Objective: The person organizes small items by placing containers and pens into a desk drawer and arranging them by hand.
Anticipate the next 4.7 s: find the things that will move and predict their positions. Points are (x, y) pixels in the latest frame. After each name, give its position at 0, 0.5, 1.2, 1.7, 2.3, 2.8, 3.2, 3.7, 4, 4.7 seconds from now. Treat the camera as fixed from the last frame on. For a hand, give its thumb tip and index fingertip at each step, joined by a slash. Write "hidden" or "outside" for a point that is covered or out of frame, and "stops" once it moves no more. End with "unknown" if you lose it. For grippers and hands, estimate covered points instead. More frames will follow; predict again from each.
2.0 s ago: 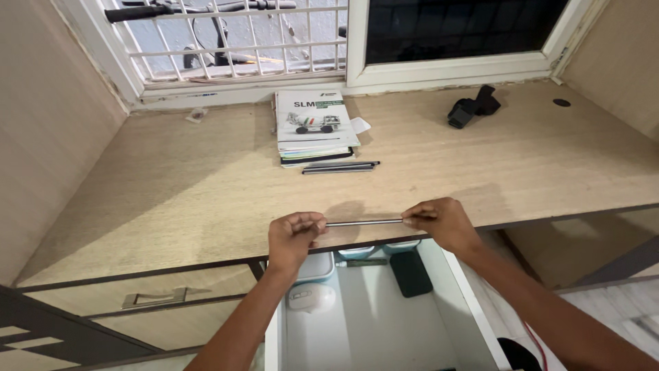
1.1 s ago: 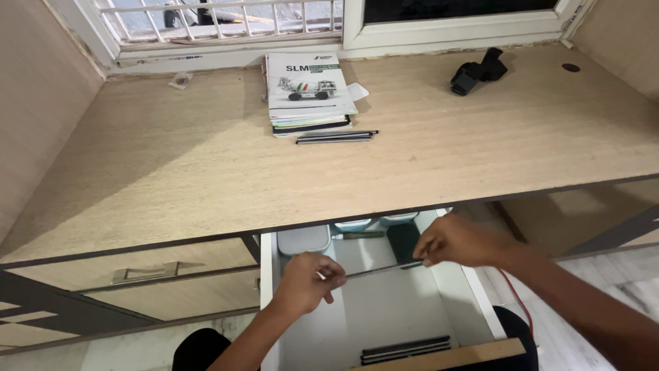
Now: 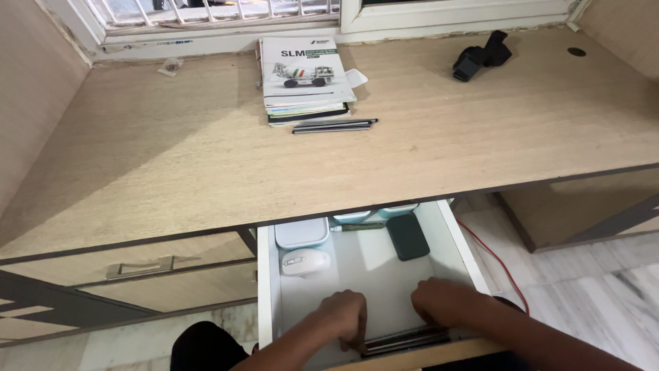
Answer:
bunch of dark pencils: (406, 343) (402, 348) (385, 295) (387, 273) (377, 271) (377, 274) (382, 273) (383, 268) stops
left hand: (359, 353)/(353, 345) (361, 355)/(366, 341) (354, 283)/(362, 278) (370, 265)/(354, 250) (370, 264)/(365, 246) (368, 266)/(371, 249) (368, 264)/(371, 246) (366, 262)/(371, 246) (370, 259)/(371, 244) (357, 251)/(353, 245)
right hand: (434, 320)/(436, 322) (440, 335)/(436, 329) (412, 322)/(394, 283) (388, 291)/(391, 254) (384, 272)/(383, 248) (384, 261)/(379, 254) (385, 271)/(383, 263) (399, 306)/(378, 262) (392, 310)/(380, 267) (380, 298)/(378, 256)

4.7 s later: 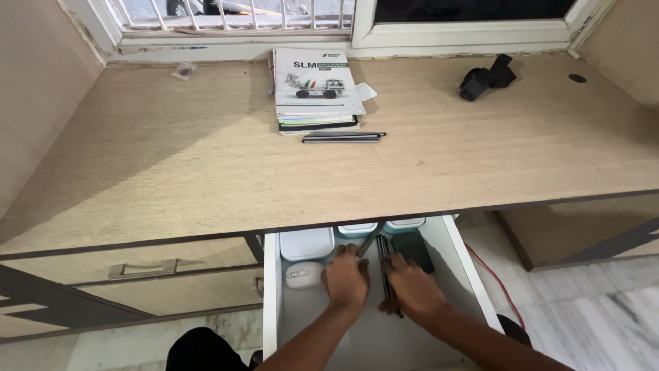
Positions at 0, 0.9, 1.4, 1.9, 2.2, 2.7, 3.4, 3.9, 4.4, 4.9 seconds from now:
bunch of dark pencils: (389, 276) (392, 275) (393, 277) (390, 274) (386, 263) stops
green marker with white cap: (368, 242) (378, 260) (378, 260) (377, 258) stops
left hand: (363, 262)/(359, 256) (379, 279)/(373, 254) (379, 275)/(375, 257) (377, 260)/(377, 252) (377, 218)/(381, 209) (318, 158)/(318, 151) (289, 143)/(283, 128) (276, 128)/(264, 115) (291, 120)/(281, 117) (293, 124)/(286, 120)
right hand: (385, 311)/(384, 268) (391, 293)/(387, 272) (390, 292)/(391, 273) (392, 271)/(390, 262) (392, 233)/(384, 212) (393, 171)/(384, 165) (397, 147)/(391, 135) (381, 121)/(379, 113) (377, 125)/(372, 121) (372, 128)/(374, 121)

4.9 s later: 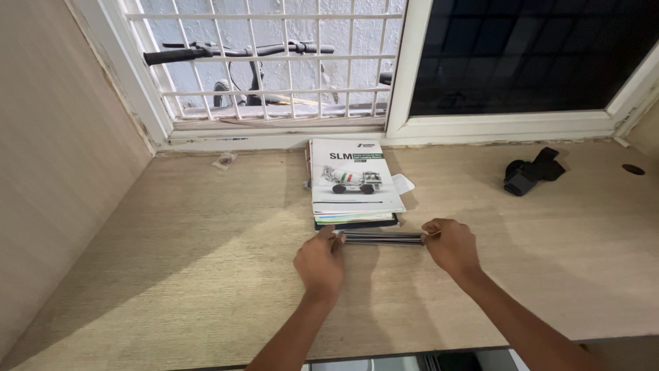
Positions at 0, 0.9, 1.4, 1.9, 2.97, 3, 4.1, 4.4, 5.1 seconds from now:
bunch of dark pencils: (432, 364) (432, 364) (432, 364) (432, 364) (432, 364) (432, 364) outside outside outside
silver and black striped pencil: (382, 236) (392, 229) (423, 238) (444, 283) outside outside hidden hidden hidden
left hand: (340, 237)/(333, 230) (346, 239)/(346, 227) (371, 255)/(373, 257) (413, 328)/(415, 325) outside outside outside outside outside
right hand: (426, 237)/(426, 228) (435, 227)/(437, 224) (460, 223)/(467, 208) (461, 258)/(463, 226) outside outside outside/(446, 367) outside outside

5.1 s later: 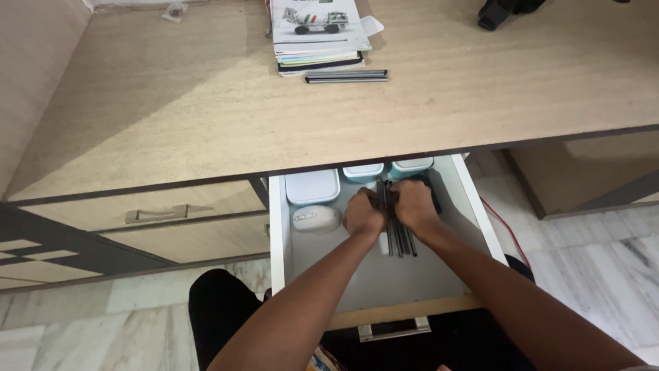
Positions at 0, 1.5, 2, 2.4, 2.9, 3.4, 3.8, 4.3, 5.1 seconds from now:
bunch of dark pencils: (396, 220) (392, 221) (391, 224) (394, 225) (393, 224) (396, 225) (393, 225) (394, 226) (384, 196)
left hand: (382, 206)/(376, 198) (391, 213)/(371, 199) (392, 211)/(365, 191) (391, 219)/(365, 191) (391, 216)/(362, 188) (392, 215)/(371, 194) (390, 216)/(369, 192) (386, 212)/(366, 196) (382, 204)/(382, 198)
right hand: (399, 198)/(391, 188) (404, 207)/(394, 201) (403, 213)/(392, 206) (402, 214)/(389, 202) (402, 207)/(396, 196) (415, 222)/(414, 219) (411, 215)/(399, 212) (411, 220)/(405, 217) (406, 202)/(399, 197)

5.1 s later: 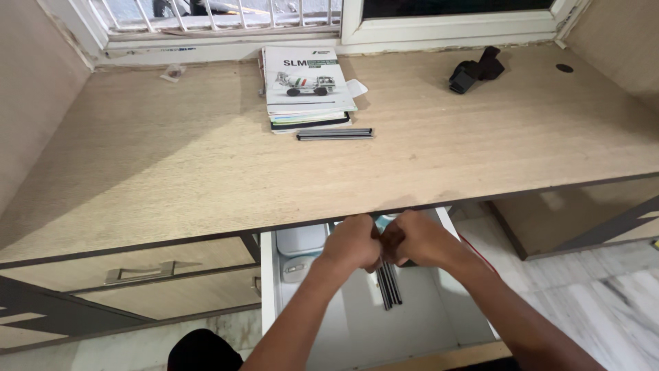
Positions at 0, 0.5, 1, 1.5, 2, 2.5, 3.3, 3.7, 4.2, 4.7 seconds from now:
silver and black striped pencil: hidden hidden hidden (327, 128) (327, 126) (345, 120) (364, 133) (378, 160) (382, 189) (390, 224)
left hand: (372, 255)/(371, 249) (354, 181)/(350, 179) (313, 163)/(303, 144) (308, 143)/(276, 122) (306, 150)/(278, 119) (305, 141)/(291, 122) (342, 176)/(346, 162) (367, 197)/(373, 188) (380, 208)/(381, 204) (385, 240)/(389, 231)
right hand: (395, 253)/(387, 248) (392, 199)/(388, 189) (394, 157)/(393, 145) (376, 144)/(382, 120) (361, 141)/(378, 115) (357, 124)/(385, 102) (370, 123)/(378, 93) (379, 148)/(377, 116) (382, 184)/(376, 150) (388, 220)/(384, 194)

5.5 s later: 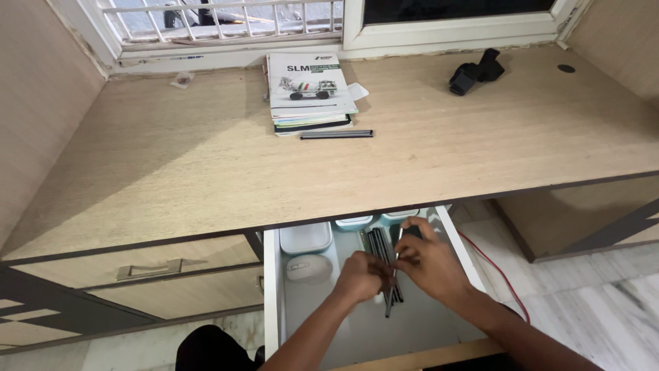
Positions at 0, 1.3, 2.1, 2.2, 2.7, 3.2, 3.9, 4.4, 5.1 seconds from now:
left hand: (388, 282)/(389, 277) (377, 263)/(373, 262) (372, 266)/(370, 264) (371, 267)/(369, 264) (367, 267)/(365, 264) (359, 263)/(359, 260) (359, 262)/(360, 257) (365, 262)/(363, 259) (376, 252)/(371, 249)
right hand: (398, 265)/(398, 252) (393, 249)/(387, 247) (392, 253)/(386, 253) (393, 254)/(387, 253) (387, 251)/(380, 250) (390, 252)/(379, 244) (384, 256)/(377, 244) (392, 256)/(378, 244) (390, 250)/(380, 244)

